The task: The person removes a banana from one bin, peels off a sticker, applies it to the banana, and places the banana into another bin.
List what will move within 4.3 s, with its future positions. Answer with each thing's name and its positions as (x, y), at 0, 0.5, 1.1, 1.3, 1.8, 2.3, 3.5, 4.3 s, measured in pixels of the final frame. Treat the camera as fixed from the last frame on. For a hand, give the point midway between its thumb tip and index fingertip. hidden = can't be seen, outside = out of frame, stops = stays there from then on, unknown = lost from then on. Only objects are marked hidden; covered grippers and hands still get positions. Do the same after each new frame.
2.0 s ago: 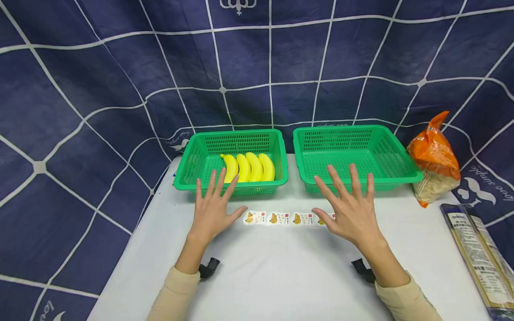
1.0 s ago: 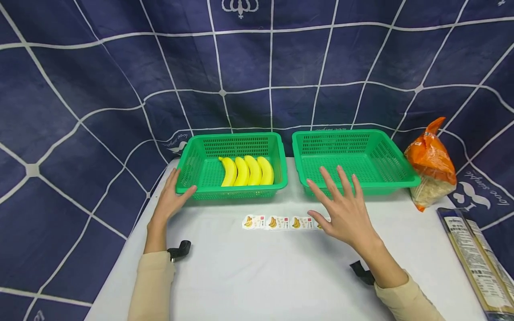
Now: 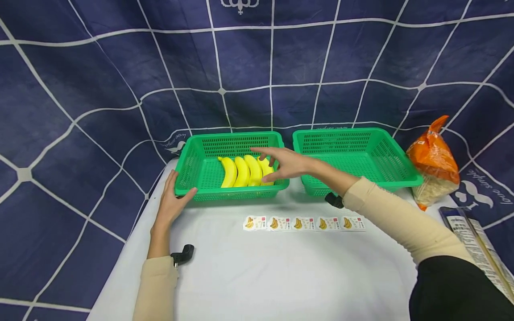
yellow banana: (230, 171) (230, 171) (230, 171) (230, 171) (230, 171) (230, 171) (223, 173) (223, 153)
right hand: (252, 165) (233, 146) (223, 148) (222, 153) (222, 159) (218, 162) (218, 169) (219, 145)

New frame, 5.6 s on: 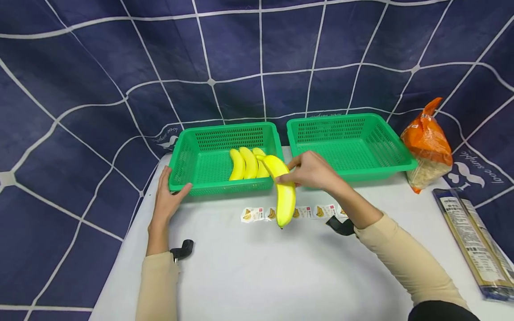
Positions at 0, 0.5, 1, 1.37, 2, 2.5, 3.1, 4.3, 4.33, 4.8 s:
yellow banana: (286, 190) (307, 233) (309, 254) stops
right hand: (279, 180) (302, 223) (306, 247) (307, 249) (306, 250) (307, 249) (307, 250) (308, 246) (307, 244) (279, 214)

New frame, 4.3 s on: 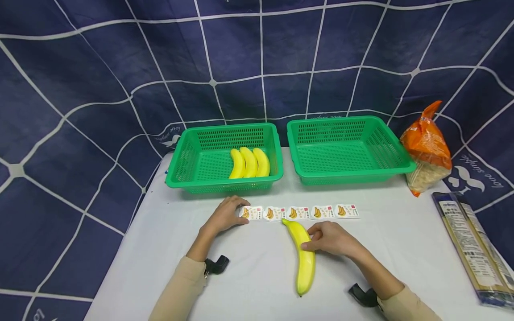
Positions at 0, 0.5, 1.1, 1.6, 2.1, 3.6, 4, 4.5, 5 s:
left hand: (245, 216) (246, 214) (242, 207) (241, 207) (235, 201) (233, 204) (233, 206) (235, 215) (235, 211)
right hand: (304, 243) (276, 213) (241, 211) (240, 215) (239, 215) (241, 214) (243, 215) (252, 214) (262, 207)

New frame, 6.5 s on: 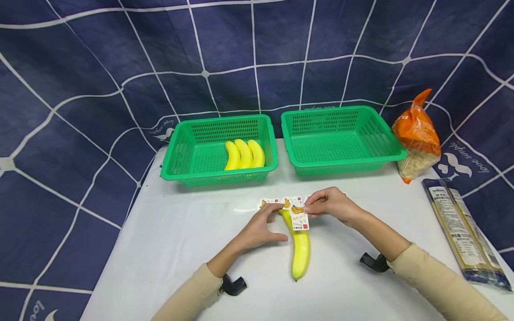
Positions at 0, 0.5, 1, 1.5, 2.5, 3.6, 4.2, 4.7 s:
white sticker with banana picture: (300, 218) (302, 229) stops
right hand: (303, 211) (304, 223) (303, 227) (303, 227) (302, 225) (300, 231) (302, 237) (305, 243)

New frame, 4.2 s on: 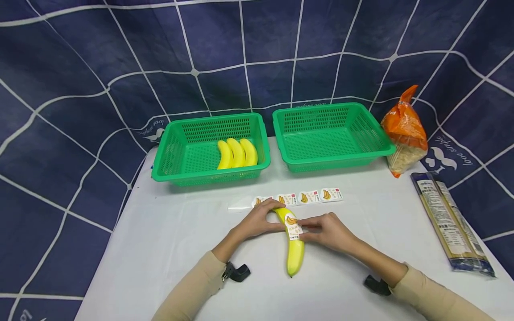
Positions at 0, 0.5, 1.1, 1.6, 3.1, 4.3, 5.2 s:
left hand: (284, 219) (284, 219) (284, 220) (286, 219) (284, 219) (284, 218) (288, 181)
right hand: (296, 234) (299, 240) (296, 239) (284, 231) (290, 224) (292, 223) (298, 225)

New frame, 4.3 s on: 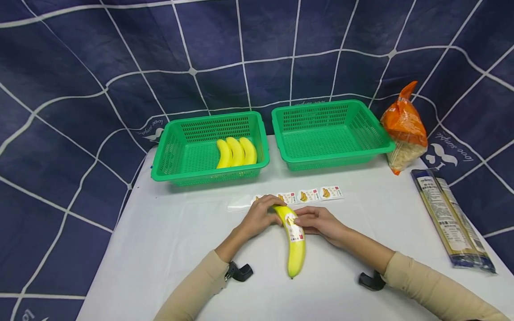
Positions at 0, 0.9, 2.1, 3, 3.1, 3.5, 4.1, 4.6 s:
yellow banana: (296, 239) (302, 239) (302, 241) (307, 244) (311, 244) (331, 228) (344, 148) (347, 115)
white sticker with banana picture: (294, 227) (299, 228) (299, 229) (303, 232) (305, 232) (322, 218) (337, 140) (342, 107)
left hand: (284, 217) (287, 180) (291, 146) stops
right hand: (292, 221) (298, 223) (296, 225) (301, 227) (302, 227) (318, 211) (335, 133) (343, 101)

